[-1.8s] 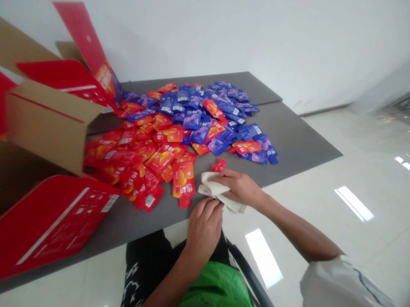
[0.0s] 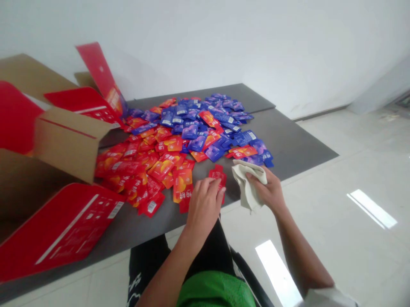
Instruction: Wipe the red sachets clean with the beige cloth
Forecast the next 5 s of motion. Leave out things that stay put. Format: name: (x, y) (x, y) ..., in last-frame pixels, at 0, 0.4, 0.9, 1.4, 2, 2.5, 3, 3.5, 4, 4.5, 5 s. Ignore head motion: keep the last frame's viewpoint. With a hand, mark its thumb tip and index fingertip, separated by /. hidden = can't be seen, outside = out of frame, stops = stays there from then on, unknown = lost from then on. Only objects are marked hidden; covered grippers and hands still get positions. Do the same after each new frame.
beige cloth: (248, 183) (249, 187) (250, 187) (248, 187) (217, 179) (220, 182) (219, 182) (217, 186) (219, 178) (219, 172) (217, 177)
red sachet: (217, 180) (220, 180) (221, 191) (215, 186) (213, 190) (212, 191) (212, 191) (210, 194) (212, 189) stops
left hand: (222, 190)/(221, 182) (227, 178)/(217, 169) (232, 177)/(230, 179) (215, 217)/(221, 208) stops
right hand: (248, 175)/(245, 174) (249, 179)/(246, 177) (250, 180)/(246, 175) (248, 178)/(245, 176) (218, 175)/(208, 168) (220, 180)/(211, 173) (219, 179)/(209, 173) (218, 182)/(207, 176) (220, 176)/(210, 168) (219, 170)/(211, 163) (218, 172)/(208, 165)

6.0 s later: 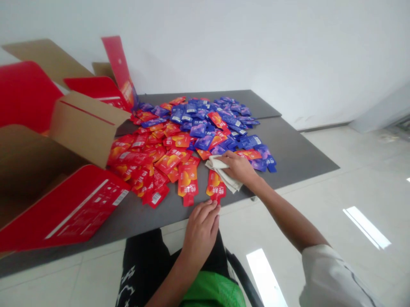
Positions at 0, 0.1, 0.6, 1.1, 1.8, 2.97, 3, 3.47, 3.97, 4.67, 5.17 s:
beige cloth: (222, 173) (220, 181) (222, 182) (217, 184) (215, 198) (249, 178) (248, 178) (249, 177) (248, 178) stops
red sachet: (217, 184) (215, 189) (215, 191) (213, 193) (216, 176) (219, 189) (218, 189) (146, 188) (124, 181) (136, 167) (136, 179)
left hand: (217, 216)/(223, 206) (217, 216)/(223, 207) (217, 215)/(223, 206) (217, 214)/(223, 207) (218, 212)/(222, 208) (221, 208)/(224, 202) (220, 206)/(222, 203) (147, 187)/(152, 193) (136, 177)/(140, 170) (147, 171)/(148, 164) (141, 173)/(140, 177)
right hand: (222, 171)/(214, 163) (222, 177)/(212, 169) (223, 176)/(212, 168) (220, 179)/(209, 171) (219, 192)/(208, 185) (249, 169)/(250, 167) (249, 169)/(250, 167) (248, 169)/(250, 168) (247, 170)/(248, 171) stops

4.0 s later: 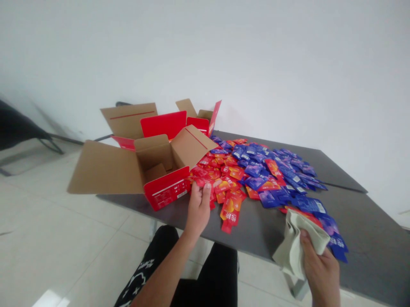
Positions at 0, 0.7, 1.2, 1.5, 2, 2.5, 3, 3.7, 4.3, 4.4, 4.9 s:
beige cloth: (297, 243) (296, 246) (296, 246) (296, 244) (294, 245) (294, 245) (295, 245) (294, 241) (289, 240) (286, 239) (252, 220)
red sachet: (231, 211) (231, 211) (231, 211) (231, 211) (231, 211) (234, 207) (237, 208) (245, 225) (245, 220) (245, 220) (242, 224)
left hand: (208, 185)/(209, 181) (211, 184)/(210, 179) (207, 184)/(202, 186) (222, 204)/(214, 195) (238, 239)/(238, 225) (238, 223)/(233, 203) (246, 221)/(235, 203) (241, 224)/(243, 229) (237, 254)/(246, 242) (235, 252)/(244, 242) (235, 248)/(243, 242)
right hand: (298, 231)/(299, 235) (296, 234)/(298, 233) (296, 232)/(297, 234) (295, 233)/(295, 234) (296, 232)/(293, 231) (296, 231)/(292, 231) (296, 231)/(293, 230) (296, 231)/(293, 228) (290, 228)/(287, 226) (286, 225)/(284, 220) (254, 215)/(246, 204)

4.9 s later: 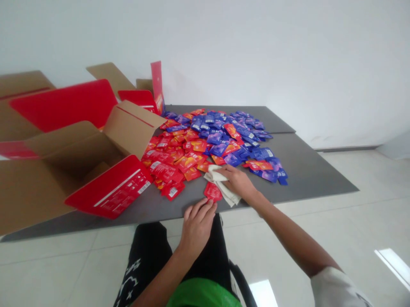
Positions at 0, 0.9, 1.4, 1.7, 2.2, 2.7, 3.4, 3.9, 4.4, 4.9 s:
beige cloth: (222, 183) (219, 190) (220, 185) (213, 202) (215, 195) (217, 189) (215, 191) (211, 197) (212, 197) (221, 179)
red sachet: (213, 191) (212, 194) (213, 191) (215, 180) (216, 177) (210, 195) (209, 197) (215, 178) (216, 177) (213, 188)
right hand: (222, 179)/(214, 172) (218, 187)/(209, 179) (220, 181)/(212, 173) (216, 198)/(206, 190) (216, 194)/(207, 186) (217, 188)/(208, 180) (217, 188)/(208, 180) (216, 193)/(206, 185) (215, 194)/(206, 186) (221, 174)/(214, 166)

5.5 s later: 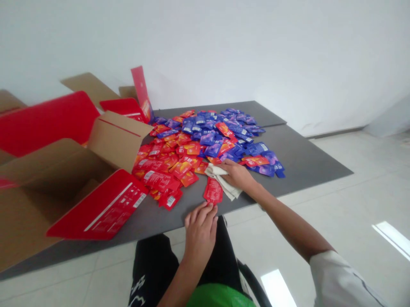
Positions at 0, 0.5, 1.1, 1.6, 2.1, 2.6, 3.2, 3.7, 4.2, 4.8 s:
beige cloth: (222, 180) (248, 175) (248, 177) (222, 196) (216, 202) (217, 207) (222, 191) (221, 187) (222, 184) (224, 184)
red sachet: (213, 190) (217, 183) (222, 192) (215, 200) (220, 183) (219, 185) (214, 201) (215, 197) stops
left hand: (215, 216)/(218, 208) (223, 194)/(214, 185) (215, 201)/(215, 187) (216, 220)/(221, 212) (216, 220)/(220, 214) (219, 223)/(218, 216) (218, 221)/(219, 212) stops
right hand: (221, 172)/(214, 166) (250, 165)/(246, 167) (249, 167)/(243, 168) (223, 193)/(216, 184) (220, 198)/(209, 191) (220, 204)/(209, 195) (223, 188)/(213, 181) (222, 183)/(213, 176) (223, 181)/(214, 174) (225, 179)/(215, 171)

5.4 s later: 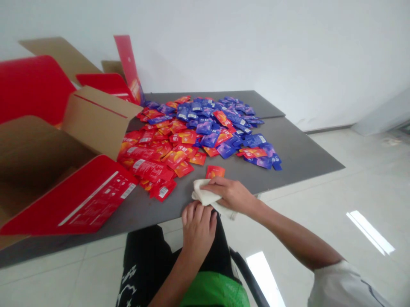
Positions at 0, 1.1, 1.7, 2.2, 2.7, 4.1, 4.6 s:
beige cloth: (209, 195) (212, 195) (213, 190) (240, 174) (250, 170) stops
red sachet: (215, 175) (215, 173) (215, 172) (214, 181) (217, 175) (147, 168) (144, 168)
left hand: (213, 212)/(214, 206) (213, 211)/(214, 206) (212, 211)/(214, 205) (221, 204)/(216, 196) (226, 189)/(215, 176) (154, 166)/(155, 170) (148, 164)/(148, 178)
right hand: (214, 190)/(203, 182) (214, 193)/(203, 186) (214, 190)/(203, 182) (241, 166)/(237, 162) (254, 160)/(247, 160) (250, 162)/(246, 164) (250, 162)/(246, 164)

